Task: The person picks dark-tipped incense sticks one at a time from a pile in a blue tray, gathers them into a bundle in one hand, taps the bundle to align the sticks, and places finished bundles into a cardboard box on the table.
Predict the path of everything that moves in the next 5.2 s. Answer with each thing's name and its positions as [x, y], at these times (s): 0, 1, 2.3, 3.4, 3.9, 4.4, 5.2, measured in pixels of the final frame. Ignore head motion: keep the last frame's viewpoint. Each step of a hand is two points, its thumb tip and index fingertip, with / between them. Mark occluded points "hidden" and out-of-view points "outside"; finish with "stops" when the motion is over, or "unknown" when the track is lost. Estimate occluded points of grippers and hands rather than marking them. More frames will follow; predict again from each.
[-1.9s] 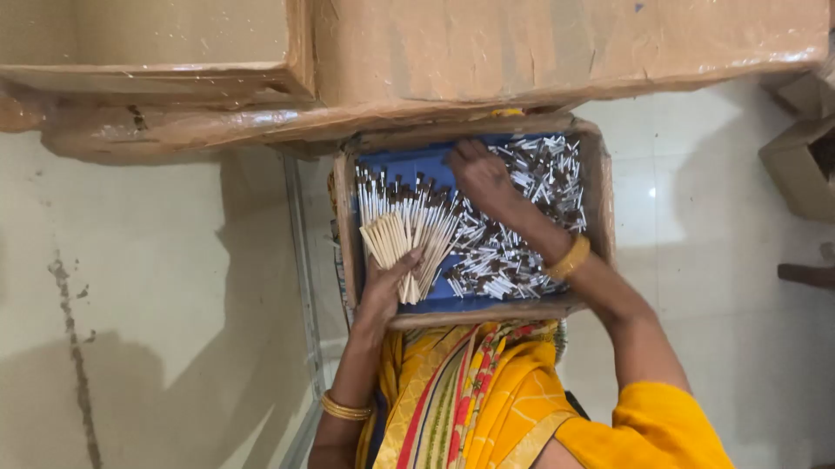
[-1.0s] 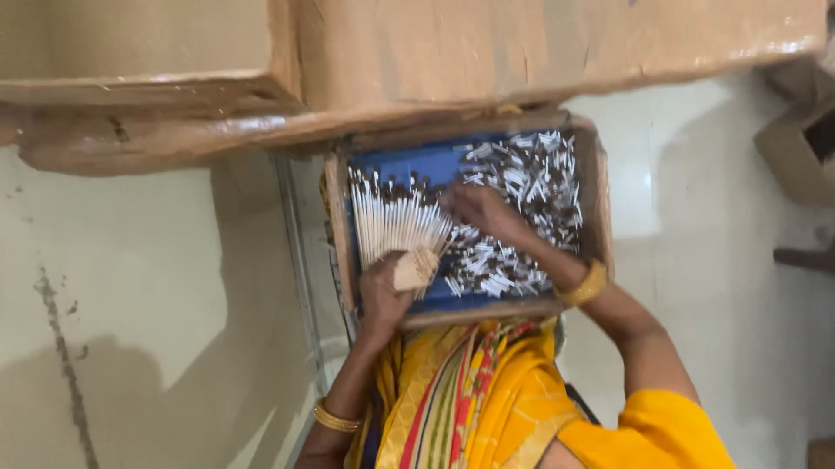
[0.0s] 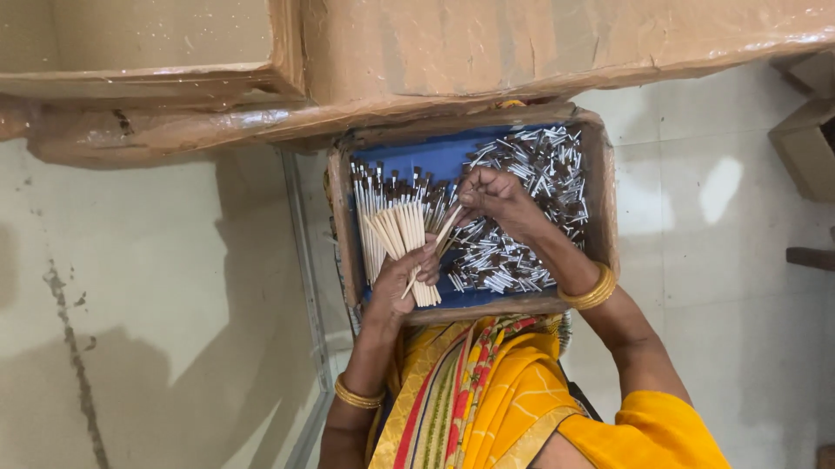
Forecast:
bundle of bare wooden sticks: [407, 245] [388, 253] [382, 257] [411, 241] [398, 257] [389, 241] [407, 247]
left hand: [428, 248]/[434, 238] [412, 257]/[414, 257] [408, 261]/[407, 258] [438, 243]/[440, 242] [415, 256]/[411, 244] [411, 244]/[402, 228] [428, 251]/[436, 242]
right hand: [466, 194]/[465, 197] [476, 151]/[480, 147] [485, 157]/[477, 151] [465, 199]/[463, 201] [471, 181]/[464, 170] [484, 165]/[466, 151] [469, 193]/[470, 195]

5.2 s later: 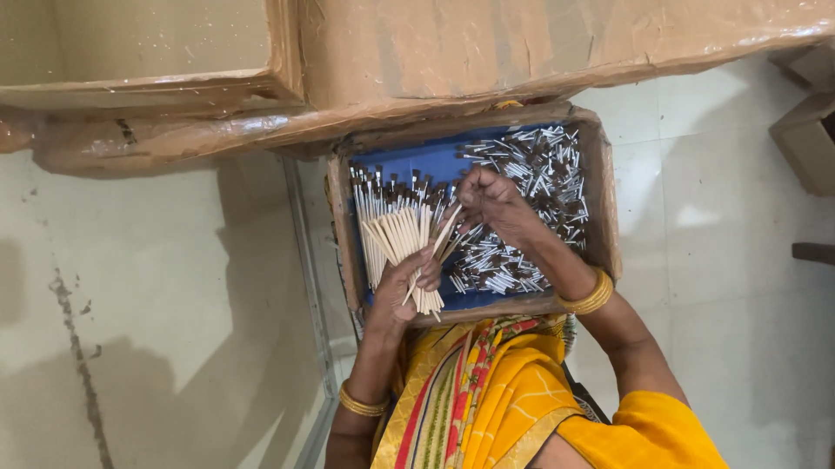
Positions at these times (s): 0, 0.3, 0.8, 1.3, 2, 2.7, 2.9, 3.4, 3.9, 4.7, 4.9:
bundle of bare wooden sticks: [406, 249] [408, 258] [386, 262] [406, 246] [391, 265] [399, 246] [403, 246] [414, 267] [387, 265] [406, 249] [405, 248]
left hand: [427, 253]/[435, 244] [427, 260]/[427, 253] [408, 266]/[408, 265] [428, 248]/[433, 240] [412, 264]/[406, 256] [420, 249]/[427, 239] [427, 250]/[429, 240] [415, 267]/[410, 254] [409, 267]/[410, 262] [431, 250]/[434, 240] [437, 250]/[435, 241]
right hand: [466, 193]/[467, 196] [450, 208]/[452, 214] [467, 165]/[464, 151] [464, 188]/[463, 190] [475, 165]/[469, 153] [457, 189]/[456, 191] [458, 195]/[460, 196] [461, 205]/[457, 201] [457, 160]/[456, 152] [465, 185]/[459, 183] [460, 197]/[462, 198]

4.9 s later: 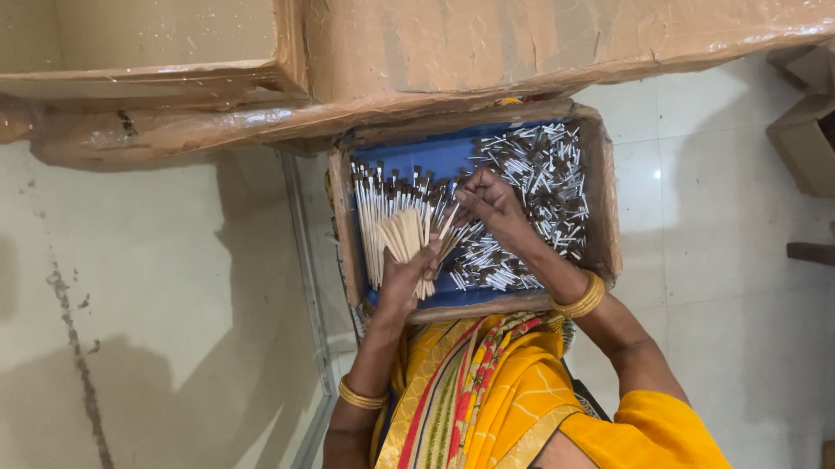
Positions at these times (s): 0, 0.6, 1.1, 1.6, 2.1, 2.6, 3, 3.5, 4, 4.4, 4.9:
bundle of bare wooden sticks: [406, 244] [391, 255] [384, 254] [403, 248] [412, 253] [392, 263] [383, 252] [399, 245] [398, 258] [383, 254] [401, 243]
left hand: [438, 246]/[436, 237] [411, 259]/[411, 252] [403, 258]/[400, 243] [429, 251]/[434, 240] [438, 257]/[438, 248] [413, 268]/[412, 260] [408, 254]/[408, 252] [424, 251]/[430, 242] [404, 265]/[403, 247] [413, 261]/[409, 244] [430, 249]/[435, 241]
right hand: [461, 193]/[463, 194] [486, 160]/[480, 150] [461, 160]/[456, 142] [465, 191]/[461, 192] [456, 209]/[460, 211] [456, 170]/[458, 154] [464, 170]/[454, 146] [460, 192]/[460, 196] [459, 166]/[457, 153] [455, 164]/[456, 165] [455, 206]/[455, 209]

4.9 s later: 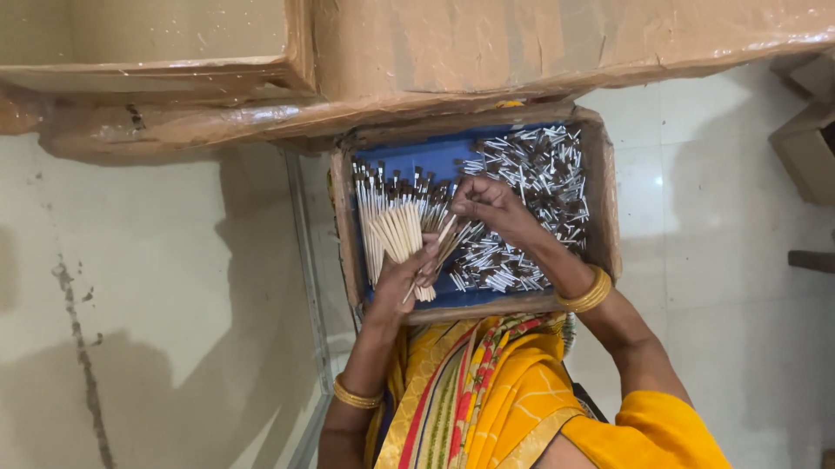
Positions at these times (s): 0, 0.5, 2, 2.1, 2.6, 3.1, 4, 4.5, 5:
bundle of bare wooden sticks: [403, 241] [386, 261] [407, 264] [396, 257] [397, 246] [411, 250] [393, 264] [393, 242] [409, 242]
left hand: [432, 248]/[437, 240] [406, 265]/[406, 255] [411, 268]/[410, 254] [408, 266]/[407, 257] [424, 250]/[429, 238] [442, 255]/[442, 250] [406, 271]/[405, 249] [421, 250]/[423, 234] [436, 251]/[438, 246]
right hand: [457, 205]/[457, 207] [483, 169]/[481, 160] [473, 168]/[486, 168] [491, 172]/[492, 174] [467, 185]/[465, 185] [464, 213]/[465, 215] [456, 170]/[454, 164] [464, 160]/[468, 158] [466, 200]/[468, 201]

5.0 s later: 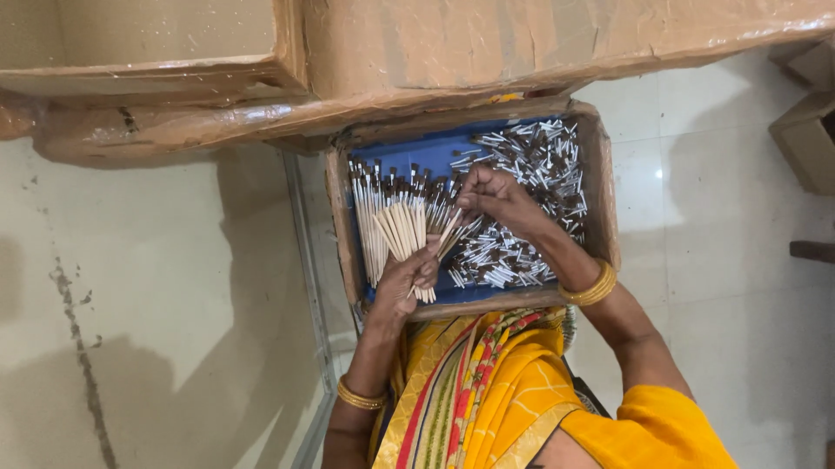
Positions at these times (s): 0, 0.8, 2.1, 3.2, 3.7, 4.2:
bundle of bare wooden sticks: [407, 240] [387, 253] [421, 254] [410, 251] [388, 256] [405, 243]
left hand: [434, 248]/[436, 243] [411, 252]/[413, 240] [421, 255]/[415, 246] [430, 254]/[429, 244] [406, 263]/[407, 254] [435, 247]/[441, 239]
right hand: [463, 197]/[465, 198] [451, 157]/[458, 154] [442, 203]/[443, 213] [447, 201]/[449, 204] [465, 163]/[479, 147] [463, 186]/[461, 187]

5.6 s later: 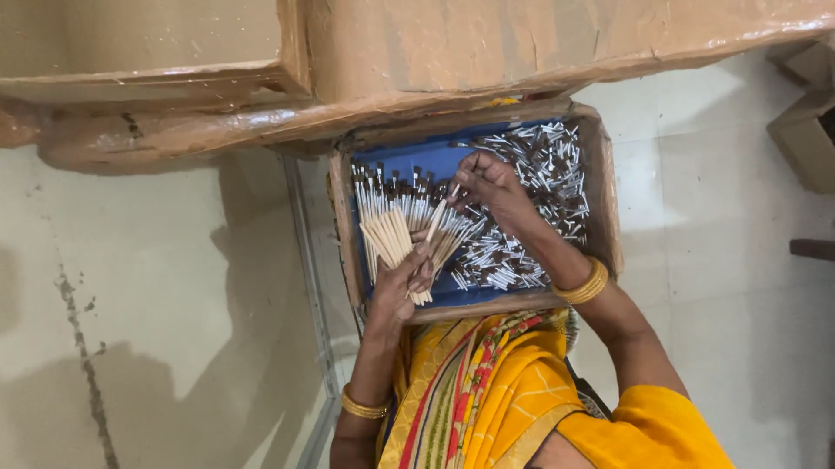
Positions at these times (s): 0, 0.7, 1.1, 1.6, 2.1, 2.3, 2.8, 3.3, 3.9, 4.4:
bundle of bare wooden sticks: [394, 245] [428, 257] [388, 253] [406, 239] [396, 260] [385, 253] [404, 243] [414, 255] [387, 247] [412, 245]
left hand: [425, 246]/[429, 233] [421, 261]/[421, 238] [402, 262]/[406, 250] [430, 247]/[436, 239] [406, 266]/[410, 251] [402, 259]/[409, 254] [430, 247]/[437, 235] [418, 259]/[419, 248] [417, 250]/[411, 234] [435, 249]/[443, 239]
right hand: [463, 175]/[463, 177] [449, 191]/[450, 202] [472, 167]/[457, 149] [467, 186]/[467, 189] [480, 166]/[470, 155] [488, 159]/[478, 148] [461, 186]/[463, 190] [478, 178]/[480, 187] [481, 148]/[482, 145] [473, 189]/[474, 192]

